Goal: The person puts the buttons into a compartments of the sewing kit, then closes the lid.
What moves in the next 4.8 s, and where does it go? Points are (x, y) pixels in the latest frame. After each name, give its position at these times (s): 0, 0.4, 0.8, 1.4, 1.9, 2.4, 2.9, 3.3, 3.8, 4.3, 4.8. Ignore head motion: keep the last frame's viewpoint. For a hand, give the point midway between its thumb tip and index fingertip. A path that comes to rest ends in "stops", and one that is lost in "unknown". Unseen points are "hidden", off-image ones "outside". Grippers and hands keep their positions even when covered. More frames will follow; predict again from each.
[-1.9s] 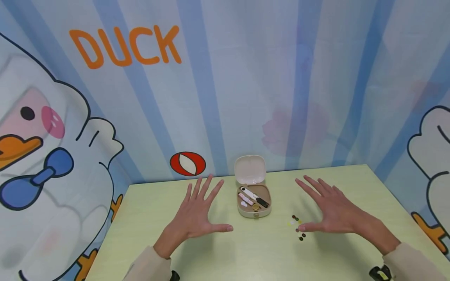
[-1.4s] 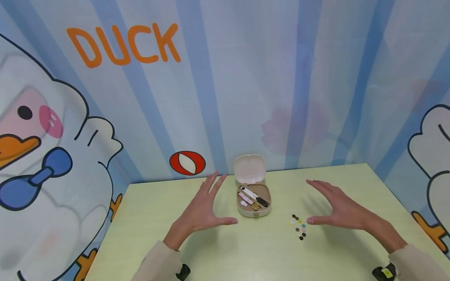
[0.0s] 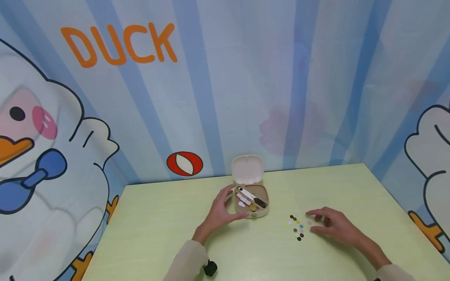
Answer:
pale pink button: (309, 222) (309, 222) (309, 222) (311, 225) (308, 226) (291, 211) (272, 203) (266, 200) stops
right hand: (301, 215) (301, 215) (302, 216) (304, 219) (300, 215) (285, 204) (267, 196) (262, 194) (260, 193) (264, 188) (278, 197)

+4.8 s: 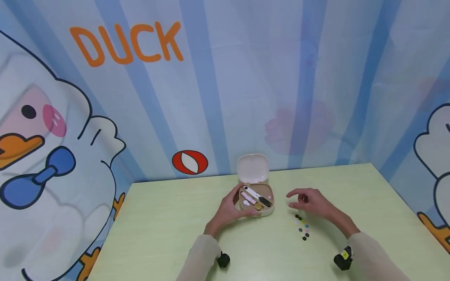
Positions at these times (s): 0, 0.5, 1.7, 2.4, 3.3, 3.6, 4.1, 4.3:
dark red button: (297, 216) hidden (297, 217) (297, 217) (292, 210) (287, 206) (276, 198) (272, 196)
right hand: (283, 197) (289, 208) (290, 213) (290, 213) (287, 205) (282, 200) (271, 193) (268, 191)

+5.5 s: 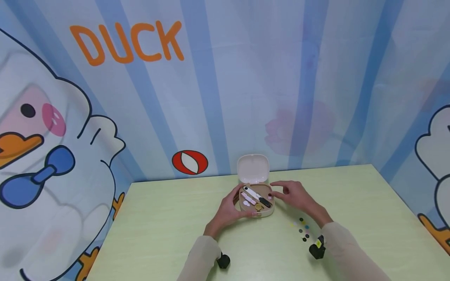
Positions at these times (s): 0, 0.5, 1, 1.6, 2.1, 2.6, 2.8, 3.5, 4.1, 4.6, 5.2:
white button: (296, 223) (296, 223) (296, 223) (295, 223) (294, 223) (294, 222) (293, 219) (281, 204) (269, 197) (265, 195) (265, 195)
right hand: (267, 186) (280, 200) (287, 215) (288, 218) (288, 218) (288, 217) (287, 213) (276, 198) (265, 193) (262, 191) (261, 188)

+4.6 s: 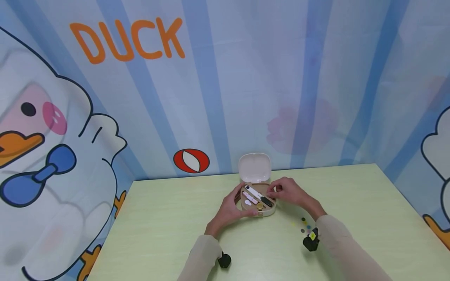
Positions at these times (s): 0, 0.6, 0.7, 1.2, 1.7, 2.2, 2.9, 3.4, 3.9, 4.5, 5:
dark green button: (303, 219) (303, 219) (303, 219) (303, 219) (303, 219) (303, 219) (302, 219) (301, 215) (293, 207) (279, 195) (272, 190)
right hand: (263, 190) (263, 187) (264, 185) (281, 188) (295, 204) (298, 211) (296, 213) (294, 208) (287, 200) (274, 191) (267, 186)

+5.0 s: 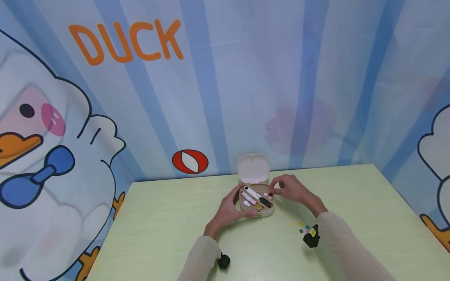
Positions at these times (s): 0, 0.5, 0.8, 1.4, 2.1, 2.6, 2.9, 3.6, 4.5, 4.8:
pale yellow button: (292, 225) (292, 225) (292, 225) (292, 225) (291, 225) (291, 225) (291, 225) (289, 218) (278, 201) (273, 197)
right hand: (266, 187) (264, 187) (263, 184) (270, 189) (284, 216) (284, 220) (285, 219) (283, 212) (273, 195) (268, 192)

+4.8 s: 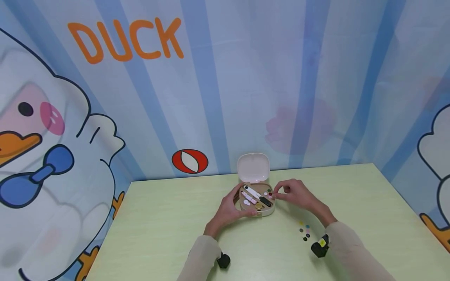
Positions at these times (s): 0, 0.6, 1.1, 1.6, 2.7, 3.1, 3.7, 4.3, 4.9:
pale yellow button: (273, 196) (267, 192) stops
right hand: (269, 192) (264, 188) (261, 186) (263, 183) (290, 206) (297, 216) (300, 221) stops

